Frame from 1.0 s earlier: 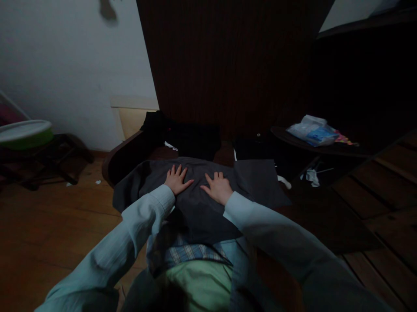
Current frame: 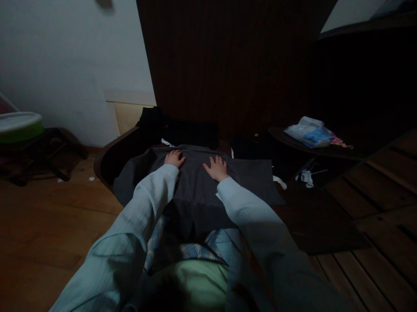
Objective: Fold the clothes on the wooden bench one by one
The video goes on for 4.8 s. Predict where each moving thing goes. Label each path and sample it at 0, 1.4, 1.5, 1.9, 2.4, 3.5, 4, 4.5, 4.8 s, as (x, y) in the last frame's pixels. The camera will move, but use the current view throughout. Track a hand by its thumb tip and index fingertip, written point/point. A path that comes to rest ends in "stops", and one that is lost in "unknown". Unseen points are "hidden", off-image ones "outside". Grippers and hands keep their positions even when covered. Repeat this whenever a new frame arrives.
left hand: (185, 158)/(182, 153) (175, 159)/(171, 158) (177, 161)/(174, 161) (171, 174)/(166, 165) (154, 161)/(157, 153) (155, 170)/(157, 161) (163, 171)/(165, 170) (156, 162)/(154, 157) (153, 172)/(147, 171)
right hand: (203, 164)/(211, 158) (185, 170)/(185, 162) (188, 171)/(188, 163) (198, 172)/(200, 166) (189, 171)/(188, 165) stops

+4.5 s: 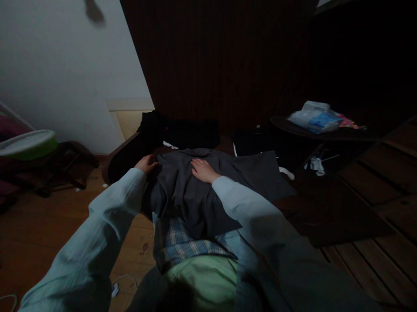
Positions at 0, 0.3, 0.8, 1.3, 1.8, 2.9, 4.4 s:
left hand: (160, 164)/(158, 160) (157, 174)/(152, 174) (152, 173)/(149, 174) (152, 169)/(146, 172) (148, 168)/(146, 171) (152, 173)/(149, 174) (147, 168)/(145, 172)
right hand: (192, 170)/(190, 163) (192, 170)/(190, 163) (192, 170)/(190, 164) (154, 183)/(166, 175) (181, 176)/(180, 172) (186, 165)/(190, 164) (188, 166)/(188, 163)

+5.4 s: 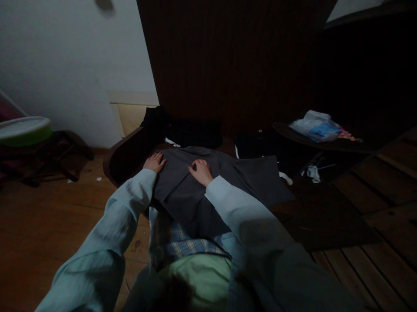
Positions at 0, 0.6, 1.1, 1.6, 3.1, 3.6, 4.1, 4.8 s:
dark gray shirt: (203, 187) (202, 187) (197, 187) (199, 186) (192, 186) (190, 186) (192, 184) (195, 186)
left hand: (165, 161)/(164, 155) (157, 161)/(155, 156) (184, 153)/(182, 153) (192, 157)/(190, 161) (193, 157)/(191, 161) (199, 160)/(199, 166) (200, 163)/(200, 167) (211, 157)/(205, 163)
right hand: (190, 169)/(190, 167) (184, 170)/(188, 163) (186, 168)/(186, 165) (214, 161)/(212, 158) (241, 172)/(249, 175) (234, 210)/(230, 205) (233, 203)/(232, 205) (239, 185)/(244, 188)

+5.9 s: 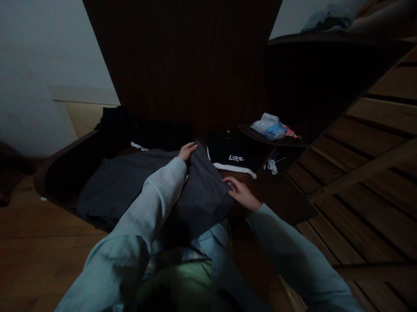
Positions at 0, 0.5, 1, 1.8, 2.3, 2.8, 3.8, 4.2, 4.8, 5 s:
dark gray shirt: (160, 186) (175, 187) (175, 187) (174, 188) (174, 188) (174, 190) (177, 191) (177, 193) (171, 190) (173, 190)
left hand: (199, 145)/(198, 143) (202, 158)/(195, 148) (198, 167)/(197, 148) (194, 173)/(196, 155) (187, 168)/(185, 158) (187, 167)/(189, 159) (191, 171)/(195, 166) (189, 173)/(194, 168) (109, 181)/(104, 169) (112, 180)/(98, 171)
right hand: (228, 191)/(220, 183) (236, 179)/(226, 174) (219, 173)/(215, 169) (221, 172)/(216, 169) (220, 176)/(214, 169) (206, 196)/(200, 184) (215, 182)/(210, 173) (211, 188)/(210, 177) (172, 182)/(169, 171) (172, 181)/(169, 172)

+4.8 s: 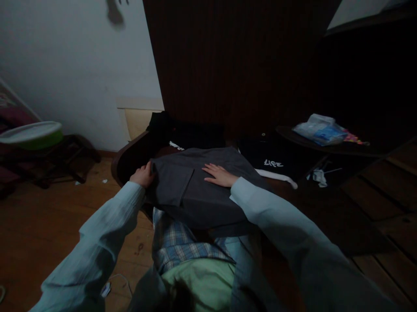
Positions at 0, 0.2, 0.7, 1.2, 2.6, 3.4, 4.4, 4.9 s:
dark gray shirt: (203, 187) (204, 187) (204, 186) (205, 190) (213, 190) stops
left hand: (155, 172)/(151, 162) (157, 171)/(147, 163) (160, 165)/(155, 161) (158, 166)/(154, 166) (174, 193)/(168, 192) (193, 222)/(193, 216) (192, 157)/(185, 147) (186, 157)/(180, 146)
right hand: (205, 180)/(202, 169) (205, 178)/(202, 170) (204, 179)/(204, 170) (195, 179)/(190, 172) (199, 174)/(195, 168) (204, 165)/(200, 162) (206, 169)/(203, 167) (206, 168)/(202, 166)

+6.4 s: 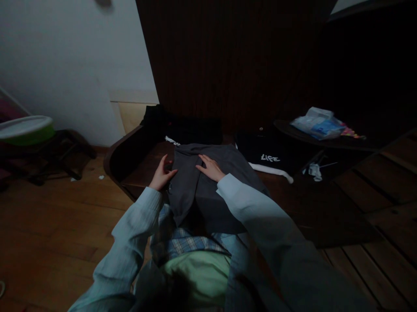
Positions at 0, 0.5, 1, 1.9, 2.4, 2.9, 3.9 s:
left hand: (177, 171)/(167, 155) (193, 199)/(184, 201) (195, 199)/(192, 198) (191, 186)/(190, 176) (205, 171)/(210, 165) (202, 170)/(208, 160) (204, 166)/(207, 164)
right hand: (196, 166)/(197, 155) (196, 167)/(197, 158) (197, 166)/(196, 157) (199, 167)/(197, 158) (236, 153)/(237, 143) (226, 147)/(227, 150) (235, 212)/(242, 208)

